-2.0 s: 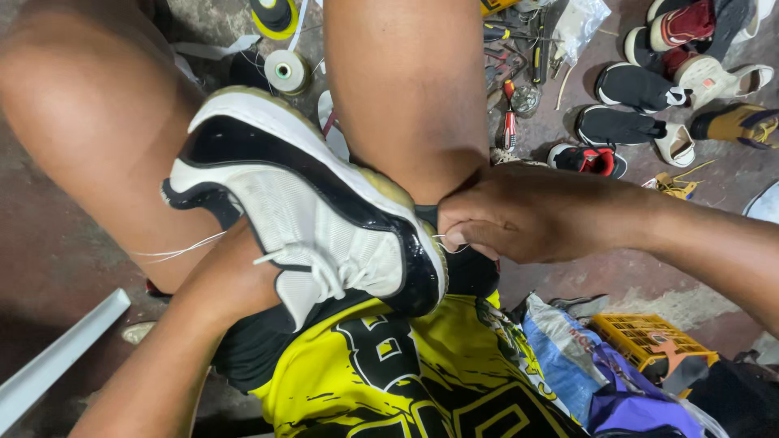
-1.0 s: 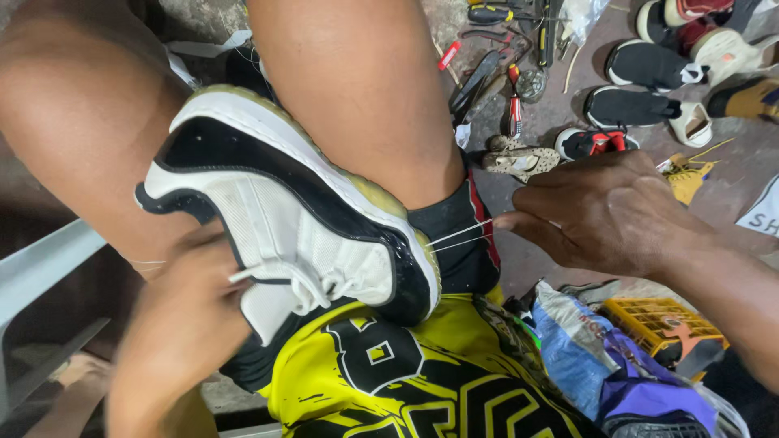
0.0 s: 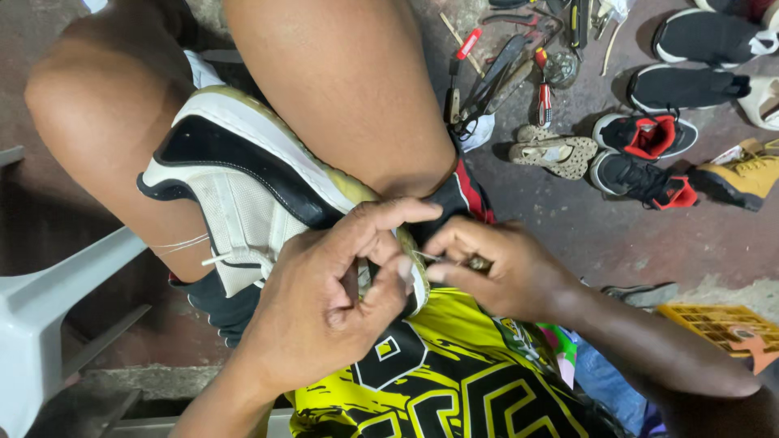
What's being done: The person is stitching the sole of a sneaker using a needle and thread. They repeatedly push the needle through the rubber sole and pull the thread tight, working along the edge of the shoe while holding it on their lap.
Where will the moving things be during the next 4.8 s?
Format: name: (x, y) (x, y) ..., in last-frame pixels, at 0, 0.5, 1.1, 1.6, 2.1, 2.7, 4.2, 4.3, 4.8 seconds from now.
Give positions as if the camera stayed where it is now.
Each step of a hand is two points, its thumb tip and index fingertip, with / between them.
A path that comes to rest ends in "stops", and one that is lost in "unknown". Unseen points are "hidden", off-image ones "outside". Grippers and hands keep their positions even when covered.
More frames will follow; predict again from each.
white and black sneaker: (274, 195) (295, 196) (281, 213) (287, 228) (301, 230) (287, 210) (289, 213) (284, 215) (256, 174)
brass-handled stitching awl: (465, 260) hidden hidden (478, 233) (466, 249) (446, 237) (426, 209) (421, 207) hidden
white thread: (420, 254) (450, 260) (434, 234) (437, 229) (461, 240) (431, 233) hidden hidden (432, 227)
left hand: (399, 266)/(422, 206) (450, 283)/(458, 175) (444, 284)/(427, 164) (240, 288)/(228, 245) (250, 269)/(200, 300) (146, 257)/(143, 250) (247, 289)/(259, 256) (243, 294)/(258, 259) (283, 267)/(264, 233)
right hand: (436, 276)/(437, 251) (457, 237)/(453, 217) (547, 215)/(540, 209) (467, 253)/(442, 202) (421, 279)/(426, 214) (410, 276)/(417, 214) (403, 225)/(417, 246) (399, 222)/(413, 243) (501, 183)/(461, 199)

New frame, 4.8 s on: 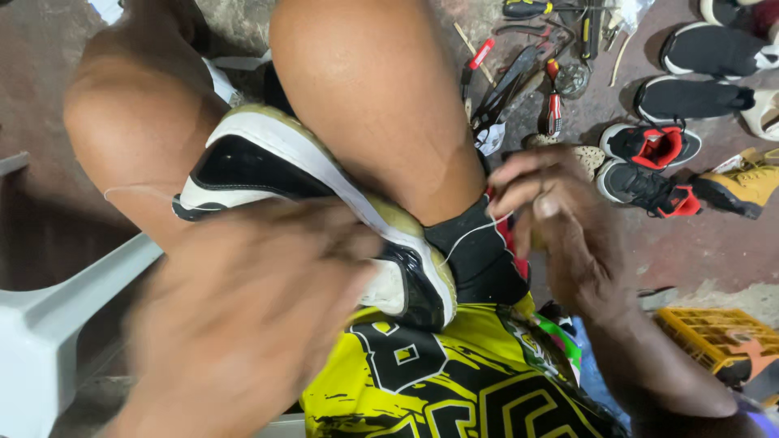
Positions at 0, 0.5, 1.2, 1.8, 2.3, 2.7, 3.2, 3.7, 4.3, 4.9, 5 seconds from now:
white and black sneaker: (310, 189) (306, 193) (289, 195) (285, 194) (286, 187) (285, 191) (282, 177) (330, 234) (330, 234) (316, 233) (329, 237)
brass-handled stitching awl: hidden hidden hidden hidden (499, 264) (505, 255) (511, 246) (517, 237) (504, 244) (510, 255) (510, 255)
white thread: (469, 237) (461, 230) (461, 230) (461, 230) (461, 230) (461, 230) (360, 245) (265, 259) (270, 274) (468, 226) (473, 227)
left hand: (335, 281)/(319, 248) (443, 301)/(441, 228) (435, 309)/(435, 236) (430, 304)/(436, 233) (434, 305)/(437, 234) (430, 292)/(430, 234) (358, 302)/(336, 244) (204, 280)/(195, 274) (208, 302)/(206, 298) (272, 260)/(272, 261) (275, 252)/(276, 253)
right hand: (548, 198)/(501, 211) (497, 277)/(469, 249) (508, 294)/(462, 257) (488, 286)/(452, 266) (492, 268)/(462, 257) (475, 291)/(460, 266) (460, 264)/(451, 247) (496, 254)/(483, 243) (478, 251)/(475, 242) (381, 380)/(342, 341) (334, 375)/(292, 342)

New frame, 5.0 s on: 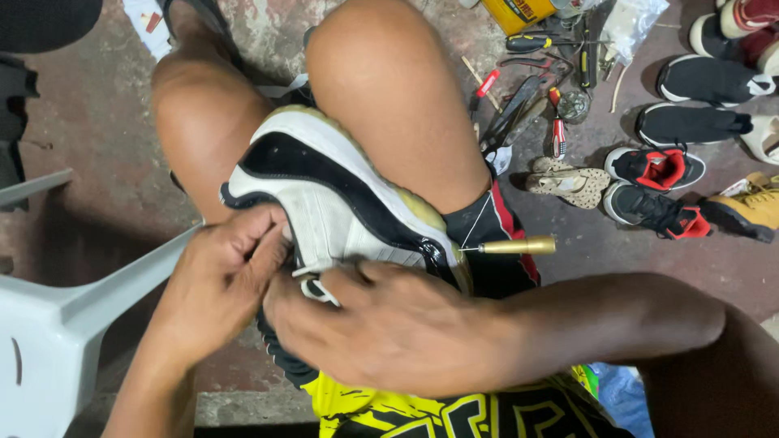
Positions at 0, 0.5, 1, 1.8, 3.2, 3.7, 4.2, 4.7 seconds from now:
brass-handled stitching awl: (509, 247) (509, 247) (461, 248) hidden hidden (469, 247) hidden hidden
white thread: (475, 226) (469, 220) (232, 236) (241, 233) (237, 236) (240, 231) (240, 234) (241, 227)
left hand: (290, 233)/(290, 236) (328, 259)/(335, 221) (323, 278)/(330, 223) (349, 270)/(352, 206) (342, 285)/(347, 226) (344, 291)/(347, 238) (336, 287)/(339, 246) (351, 267)/(352, 208)
right hand: (338, 347)/(300, 311) (328, 391)/(343, 362) (470, 259)/(470, 244) (476, 260)/(467, 242) (482, 274)/(466, 258) (476, 253)/(471, 242) (486, 256)/(473, 244) (472, 257)/(466, 243)

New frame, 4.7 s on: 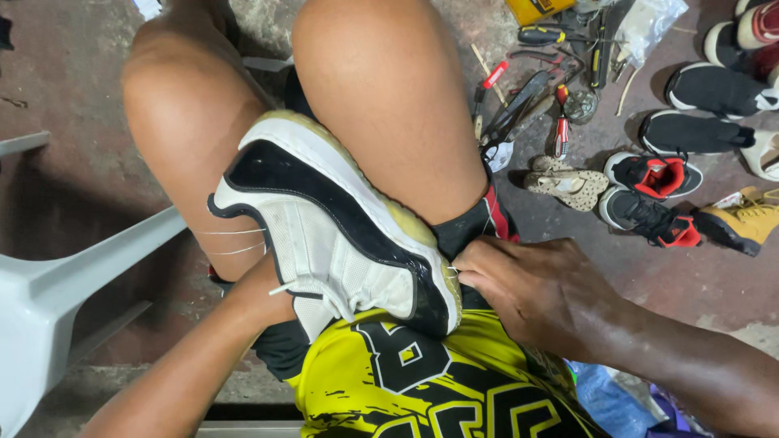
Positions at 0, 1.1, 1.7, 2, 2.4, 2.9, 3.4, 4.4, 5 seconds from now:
white and black sneaker: (338, 231) (330, 234) (341, 225) (338, 226) (338, 220) (346, 217) (345, 225) (354, 231) (342, 234)
brass-handled stitching awl: hidden (509, 252) (508, 261) (507, 265) (507, 270) (492, 268) (489, 266) (483, 264) (481, 267)
white thread: (234, 242) (472, 259) (473, 270) (481, 273) (465, 272) (456, 267) (457, 276) (469, 254) (466, 265)
left hand: (348, 283)/(349, 221) (327, 305)/(335, 256) (383, 316)/(367, 279) (473, 277)/(472, 258) (451, 273)/(453, 240) (489, 306)/(477, 195) (500, 307)/(484, 193) (253, 261)/(204, 308) (27, 243)/(23, 253)
right hand: (471, 280)/(466, 266) (464, 283)/(529, 261) (500, 276)/(564, 271) (493, 318)/(514, 289) (486, 289)/(485, 286) (475, 269)/(477, 260) (613, 232)/(597, 213) (441, 297)/(457, 236) (434, 300)/(448, 240)

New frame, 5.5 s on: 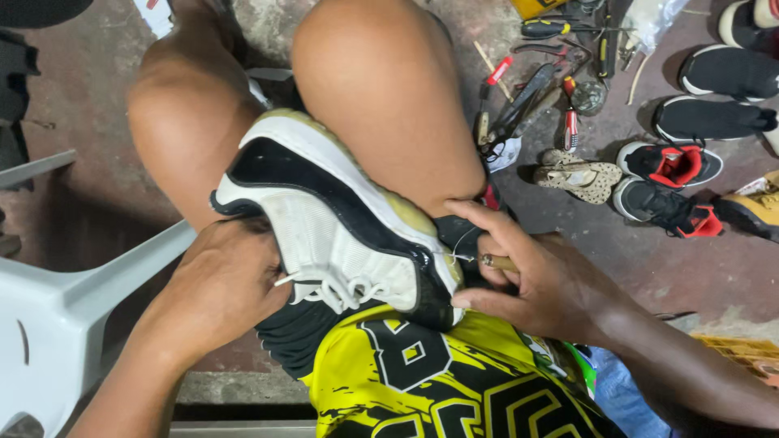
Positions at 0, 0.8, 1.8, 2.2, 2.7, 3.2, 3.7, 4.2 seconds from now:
white and black sneaker: (343, 225) (334, 227) (330, 185) (305, 197) (304, 212) (289, 217) (286, 216) (287, 201)
brass-handled stitching awl: (493, 260) (529, 217) (480, 240) (531, 235) (486, 266) (438, 299) hidden hidden
white thread: (463, 246) (470, 250) (463, 260) (460, 263) (475, 249) stops
left hand: (289, 280)/(284, 257) (283, 278)/(303, 235) (363, 277)/(341, 228) (422, 308)/(416, 249) (410, 331)/(407, 280) (408, 330)/(403, 274) (407, 321)/(407, 263) (411, 314)/(413, 257)
right hand: (464, 303)/(458, 200) (499, 233)/(504, 248) (491, 226)/(475, 259) (542, 245)/(520, 235) (491, 315)/(449, 291) (492, 318)/(443, 288) (513, 312)/(450, 282) (499, 302)/(442, 277)

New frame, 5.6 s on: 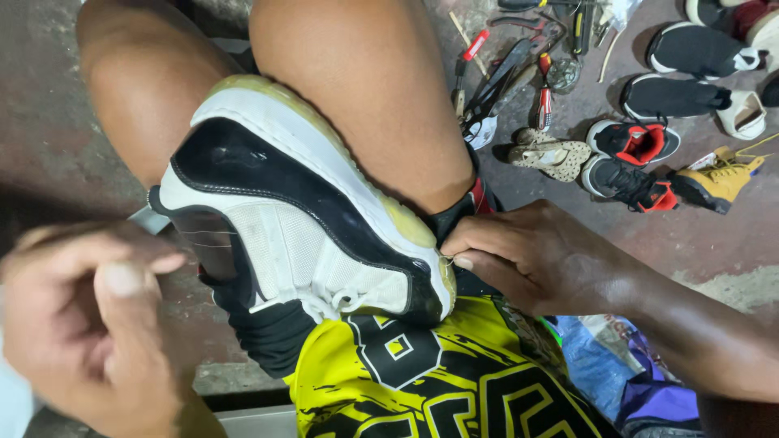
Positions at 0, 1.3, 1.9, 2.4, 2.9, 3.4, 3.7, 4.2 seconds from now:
white and black sneaker: (310, 213) (326, 212) (323, 217) (318, 211) (311, 203) (323, 219) (316, 217) (344, 226)
brass-handled stitching awl: hidden hidden (481, 245) hidden hidden hidden (461, 268) (486, 249)
white thread: (204, 238) (203, 232) (200, 240) (204, 241) (203, 236) (217, 227) (209, 229) (286, 262)
left hand: (184, 259)/(192, 244) (359, 250)/(368, 202) (355, 257)/(364, 209) (355, 259)/(366, 210) (355, 259)/(367, 209) (343, 274)/(360, 226) (331, 285)/(350, 234) (241, 297)/(225, 258)
right hand: (468, 262)/(454, 252) (472, 264)/(479, 249) (477, 264)/(500, 244) (489, 257)/(472, 252) (456, 261)/(457, 257) (475, 267)/(470, 257) (475, 265)/(464, 255) (491, 257)/(482, 240)

